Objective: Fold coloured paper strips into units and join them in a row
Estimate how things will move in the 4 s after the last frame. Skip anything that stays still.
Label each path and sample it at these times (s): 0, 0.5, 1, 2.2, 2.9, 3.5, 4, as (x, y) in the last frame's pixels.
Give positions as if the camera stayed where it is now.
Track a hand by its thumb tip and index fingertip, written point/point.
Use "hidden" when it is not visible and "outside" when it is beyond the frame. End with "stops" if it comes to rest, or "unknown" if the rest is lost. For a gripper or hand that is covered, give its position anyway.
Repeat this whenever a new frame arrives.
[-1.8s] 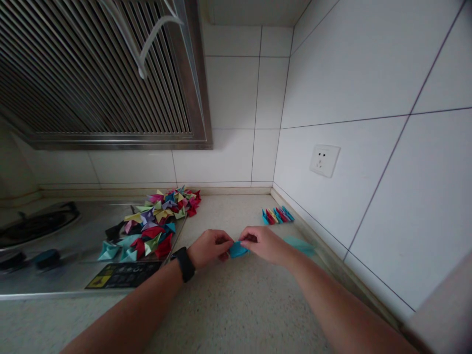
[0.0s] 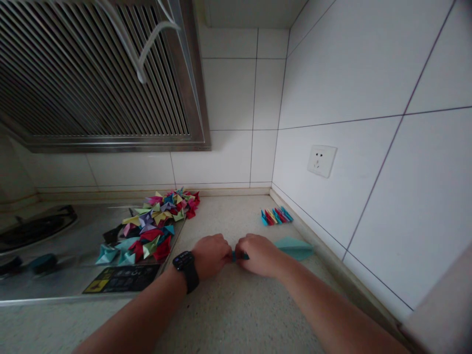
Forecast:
small folded blue paper: (235, 256) (234, 255) (234, 254) (236, 251) (237, 246) (236, 243) (233, 244)
left hand: (231, 258)/(230, 262) (231, 258)/(228, 257) (230, 258)/(229, 258) (234, 249)/(234, 250) (232, 247)/(233, 248) (232, 245)/(233, 241) (229, 247)/(231, 245)
right hand: (242, 260)/(239, 260) (243, 260)/(241, 259) (242, 258)/(240, 257) (241, 251)/(239, 247) (240, 248)/(239, 244) (242, 242)/(240, 241) (242, 248)/(240, 242)

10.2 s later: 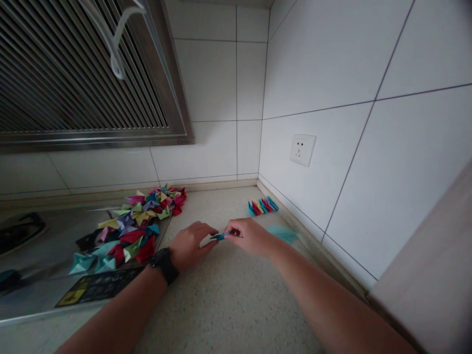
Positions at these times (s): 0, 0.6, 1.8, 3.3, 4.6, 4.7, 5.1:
left hand: (216, 241)/(218, 237) (216, 247)/(216, 248) (214, 248)/(215, 247) (219, 244)/(219, 244) (222, 245)/(221, 246) (223, 245)/(221, 248) (222, 247)/(222, 251)
right hand: (226, 238)/(226, 237) (226, 250)/(225, 246) (228, 246)/(226, 246) (228, 243)/(225, 239) (227, 245)/(225, 242) stops

